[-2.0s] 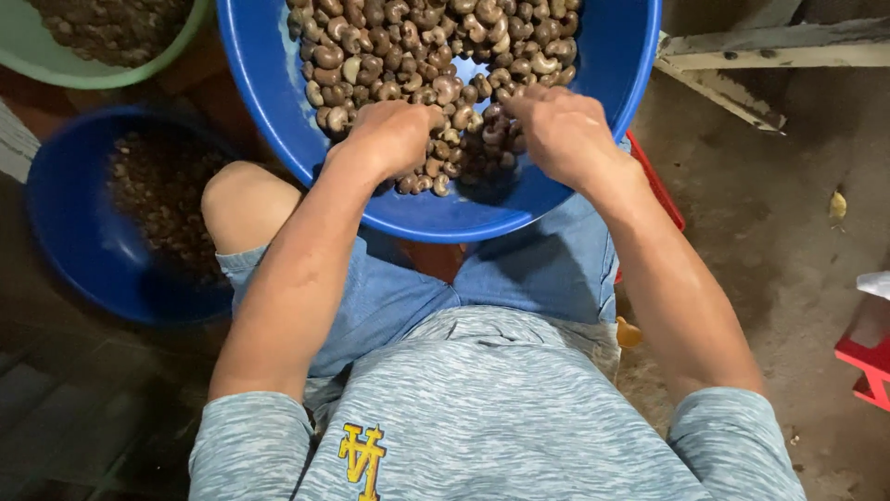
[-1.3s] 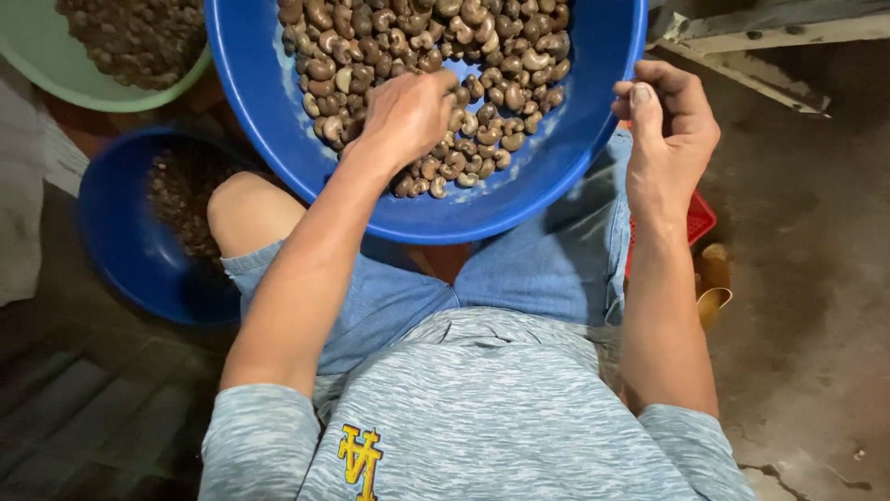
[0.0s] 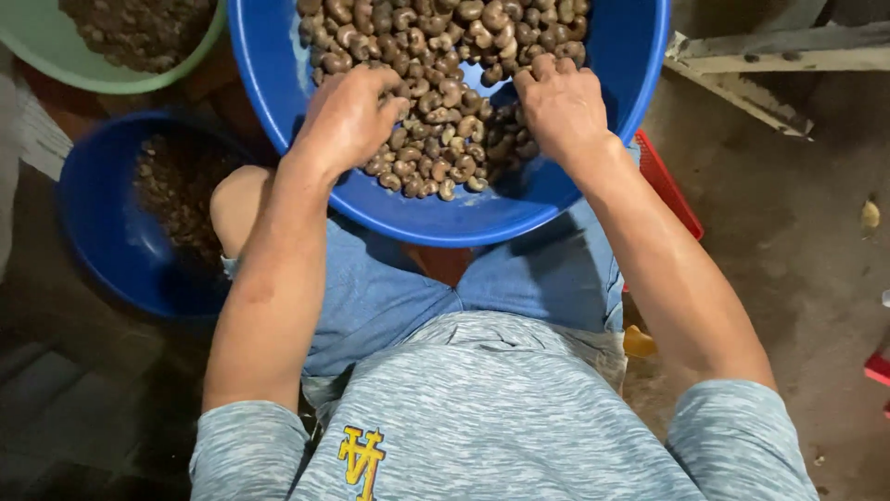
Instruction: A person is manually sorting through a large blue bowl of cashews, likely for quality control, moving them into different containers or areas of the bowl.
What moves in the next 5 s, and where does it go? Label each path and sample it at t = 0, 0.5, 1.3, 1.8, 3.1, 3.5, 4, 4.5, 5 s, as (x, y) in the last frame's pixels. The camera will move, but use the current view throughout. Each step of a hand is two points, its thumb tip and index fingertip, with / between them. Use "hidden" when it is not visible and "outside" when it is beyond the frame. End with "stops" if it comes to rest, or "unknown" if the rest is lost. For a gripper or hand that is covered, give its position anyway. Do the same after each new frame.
handful of brown cashews: hidden hidden hidden hidden hidden hidden (577, 90) (561, 103) (555, 91)
small bunch of brown cashews: hidden hidden hidden hidden (370, 63) (373, 84) hidden hidden hidden
left hand: (397, 106)/(394, 87) (381, 138)/(417, 117) (399, 141)/(403, 139) (375, 119)/(389, 108) (356, 36)/(372, 59) (386, 54)/(397, 60) (422, 111)/(426, 104) (421, 148)/(418, 149) (446, 126)/(441, 116)
right hand: (542, 100)/(534, 84) (516, 85)/(504, 70) (492, 99)/(478, 102) (471, 113)/(463, 98) (444, 130)/(463, 134) (464, 155)/(469, 141) (606, 46)/(586, 90) (537, 77)/(530, 67) (490, 66)/(493, 54)

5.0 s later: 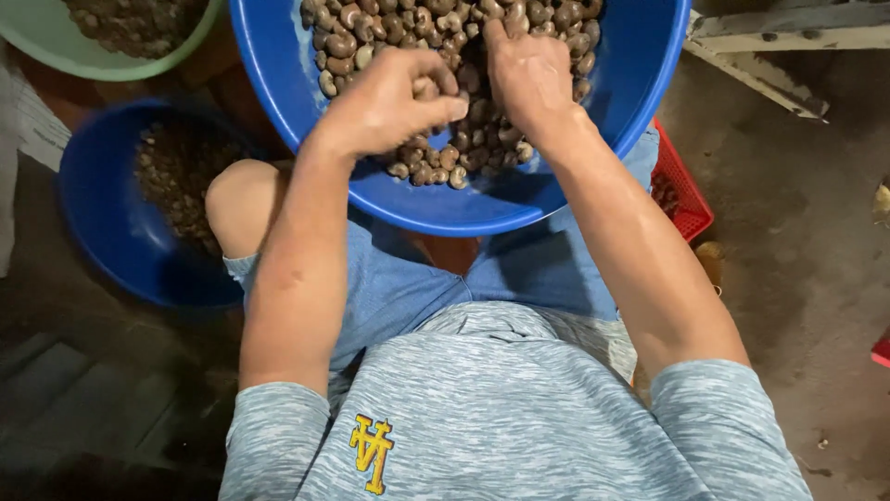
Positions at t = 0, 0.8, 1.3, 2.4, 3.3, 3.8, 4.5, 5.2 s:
handful of brown cashews: (568, 72) (558, 53) (667, 118) (617, 136) (653, 226) hidden hidden hidden
left hand: (456, 111)/(451, 101) (461, 99)/(469, 106) (474, 146)/(459, 140) (622, 157)/(646, 123) (457, 167)/(446, 170) (482, 126)/(479, 138) (479, 160)/(474, 167) (458, 68)/(461, 97)
right hand: (499, 49)/(503, 36) (557, 19)/(563, 37) (712, 62)/(667, 80) (638, 93)/(619, 97) (683, 214)/(666, 210) (687, 171)/(688, 161) (653, 99)/(660, 68) (530, 98)/(531, 89)

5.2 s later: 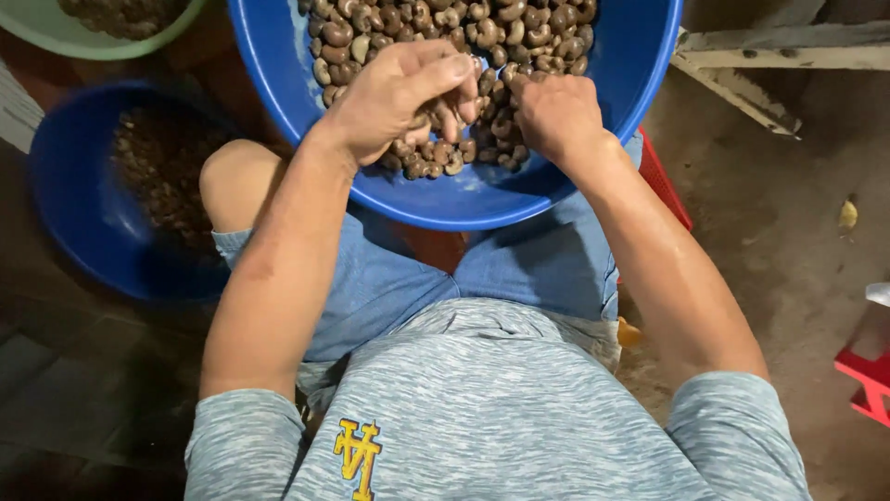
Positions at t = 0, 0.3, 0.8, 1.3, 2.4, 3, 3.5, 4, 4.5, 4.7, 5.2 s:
handful of brown cashews: hidden hidden (599, 107) (633, 127) hidden hidden hidden (445, 106) (637, 136) (700, 184) (642, 230)
left hand: (465, 66)/(466, 95) (446, 108)/(449, 96) (451, 120)/(442, 131) (468, 141)/(462, 69) (438, 53)/(448, 83) (381, 15)/(406, 29) (371, 12)/(396, 44) (420, 39)/(443, 30) (443, 56)/(450, 37) (493, 109)/(502, 103) (538, 103)/(538, 96)
right hand: (530, 101)/(531, 92) (523, 91)/(520, 76) (610, 122)/(601, 94) (665, 106)/(629, 94) (516, 139)/(523, 112) (477, 137)/(471, 132) (425, 158)/(428, 136) (456, 56)/(415, 81) (659, 87)/(642, 98) (731, 151)/(713, 152) (669, 223)/(658, 218)

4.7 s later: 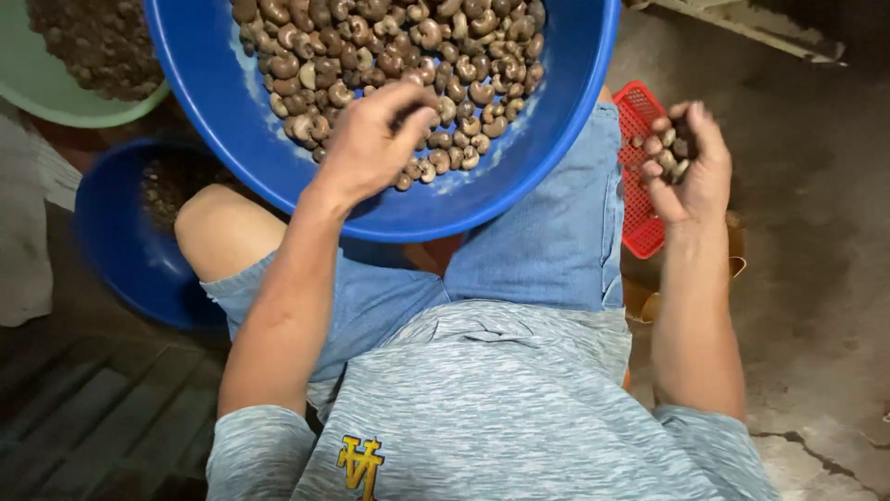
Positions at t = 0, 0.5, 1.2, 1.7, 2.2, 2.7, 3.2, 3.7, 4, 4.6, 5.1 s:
handful of brown cashews: (674, 149) (644, 200) hidden hidden hidden hidden hidden hidden hidden hidden hidden
handful of brown cashews: hidden hidden hidden hidden hidden hidden (477, 78) (467, 85) (461, 89) (450, 97) (489, 89)
left hand: (427, 115)/(437, 107) (489, 95)/(488, 87) (484, 123)/(506, 85) (383, 72)/(393, 17) (344, 31)/(368, 53) (384, 112)/(383, 79) (403, 102)/(377, 106) (275, 38)/(297, 68) (339, 107)/(347, 98) (342, 126)/(347, 133) (276, 73)/(325, 86)
right hand: (700, 108)/(682, 112) (671, 188)/(660, 184) (671, 103)/(695, 65) (514, 77)/(517, 81) (509, 85)/(506, 71) (512, 77)/(501, 48) (484, 34)/(463, 58) (404, 127)/(398, 108) (411, 137)/(405, 101) (429, 47)/(435, 76) (399, 136)/(372, 103)

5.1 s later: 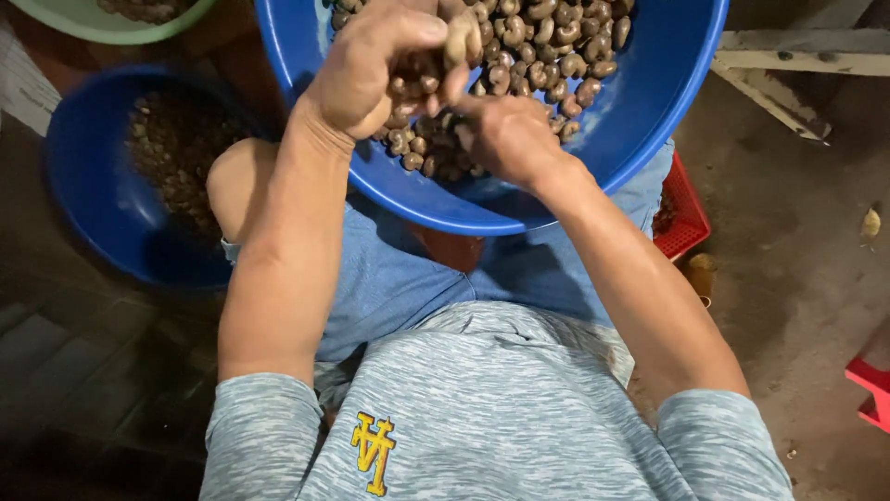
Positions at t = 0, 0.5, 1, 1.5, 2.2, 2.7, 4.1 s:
handful of brown cashews: (602, 95) (653, 97) (711, 99) (644, 117) (717, 156) (663, 223) hidden
small bunch of brown cashews: (417, 72) (415, 67) (455, 75) (489, 82) hidden hidden hidden
left hand: (434, 27)/(471, 52) (435, 28)/(459, 35) (474, 118)/(478, 96) (509, 97)/(502, 69) (700, 150)/(720, 136) (510, 82)/(523, 68) outside
right hand: (472, 120)/(457, 80) (490, 96)/(488, 84) (763, 54)/(712, 61) (691, 92)/(648, 72) (774, 130)/(735, 111) (687, 214)/(678, 210) (554, 79)/(561, 58)

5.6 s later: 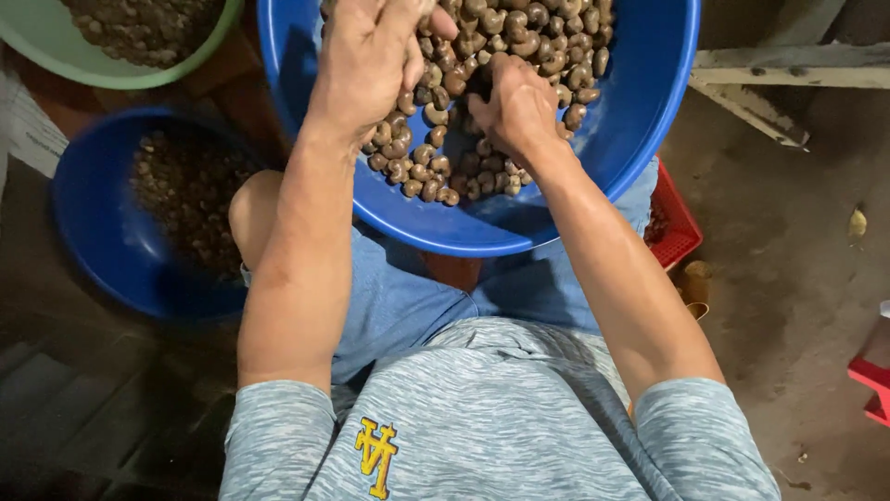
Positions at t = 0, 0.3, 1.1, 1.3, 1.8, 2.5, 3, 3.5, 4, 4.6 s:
handful of brown cashews: hidden hidden hidden (404, 39) (395, 53) (402, 47) (407, 42) (387, 49) (383, 46) (405, 44)
left hand: outside outside/(446, 27) (464, 24)/(472, 6) outside/(439, 31) (410, 2)/(416, 32) (412, 55)/(421, 47) (449, 22)/(437, 57) (390, 7)/(411, 26) outside/(399, 9) (397, 56)/(392, 32)
right hand: (481, 101)/(497, 83) (537, 54)/(516, 62) (522, 75)/(520, 72) (466, 94)/(462, 84) (438, 108)/(452, 86) (512, 105)/(527, 96) (457, 120)/(454, 99) (453, 111)/(468, 98) (446, 65)/(445, 57) (464, 55)/(458, 70)

